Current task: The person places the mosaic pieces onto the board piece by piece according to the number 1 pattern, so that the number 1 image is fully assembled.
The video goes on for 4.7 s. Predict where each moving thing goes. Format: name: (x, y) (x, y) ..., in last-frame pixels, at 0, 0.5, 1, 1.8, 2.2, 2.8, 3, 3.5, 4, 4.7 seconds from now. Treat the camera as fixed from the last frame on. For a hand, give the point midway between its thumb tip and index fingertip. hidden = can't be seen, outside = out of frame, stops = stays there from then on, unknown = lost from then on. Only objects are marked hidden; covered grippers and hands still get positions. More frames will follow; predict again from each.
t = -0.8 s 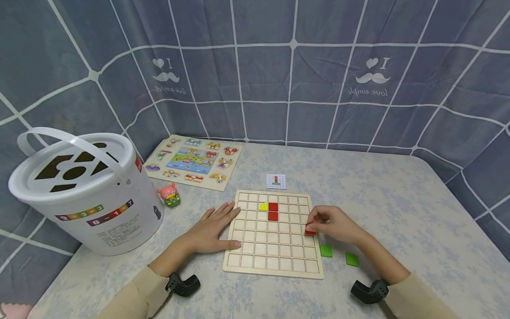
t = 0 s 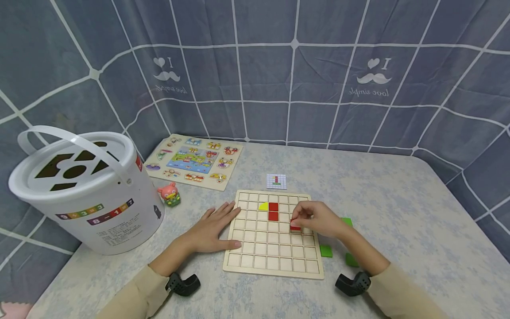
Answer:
red square tile: (295, 228) (285, 225) (276, 226) stops
right hand: (290, 223) (279, 221) (270, 223) (267, 225) (267, 226) (267, 227) (267, 226) (267, 226) (267, 225) (274, 222)

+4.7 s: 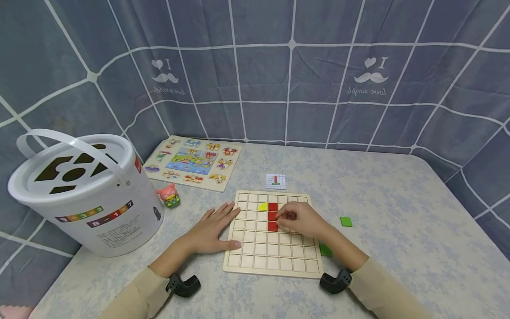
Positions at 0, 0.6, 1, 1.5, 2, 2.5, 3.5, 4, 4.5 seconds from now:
right hand: (273, 222) (287, 221) (300, 220) (318, 217) (333, 214) (342, 214) (343, 221) (345, 220) (345, 218)

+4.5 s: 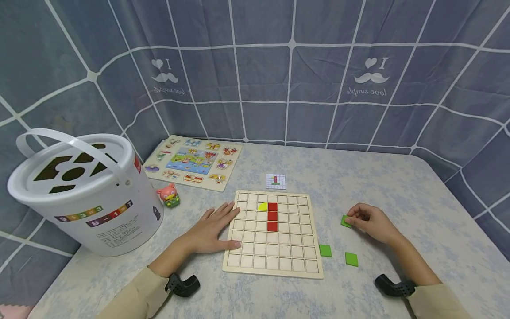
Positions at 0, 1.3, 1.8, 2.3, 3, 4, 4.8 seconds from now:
green square tile: (347, 221) (330, 221) (314, 220) (303, 221) (285, 226) (262, 234) (260, 237)
right hand: (345, 218) (328, 219) (311, 220) (300, 221) (281, 224) (258, 233) (256, 238)

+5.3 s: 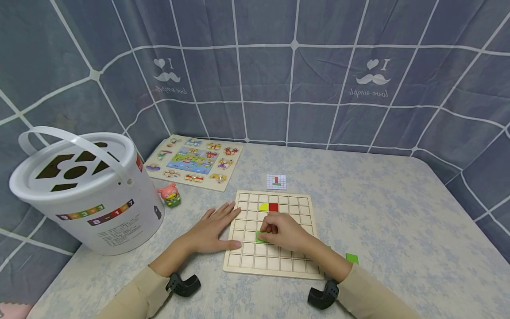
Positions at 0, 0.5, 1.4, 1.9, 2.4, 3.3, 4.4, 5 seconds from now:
right hand: (257, 238) (257, 238) (257, 237) (271, 236) (288, 232) (314, 229) (321, 253) (322, 252)

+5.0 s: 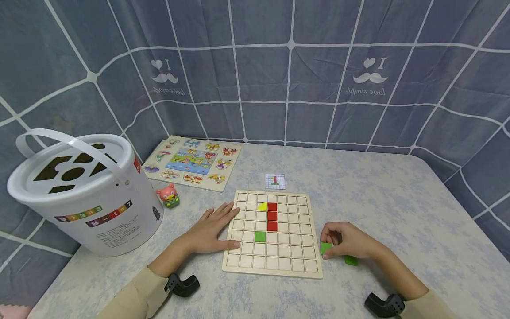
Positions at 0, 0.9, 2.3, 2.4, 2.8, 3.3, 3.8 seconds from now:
green square tile: (326, 248) (326, 236) (296, 230) (293, 231) (285, 232) (272, 233) (271, 235)
right hand: (321, 251) (319, 241) (288, 235) (287, 236) (277, 236) (265, 239) (263, 239)

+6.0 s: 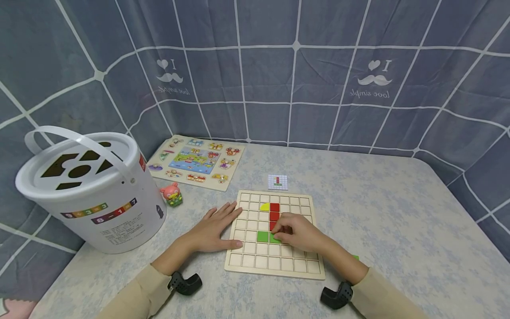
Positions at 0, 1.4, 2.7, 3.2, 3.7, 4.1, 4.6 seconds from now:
green square tile: (355, 258) (355, 258) (353, 259) (353, 255) (345, 242) (334, 236) (320, 232)
right hand: (270, 237) (303, 237) (344, 259) (345, 259) (337, 247) (326, 240) (312, 235)

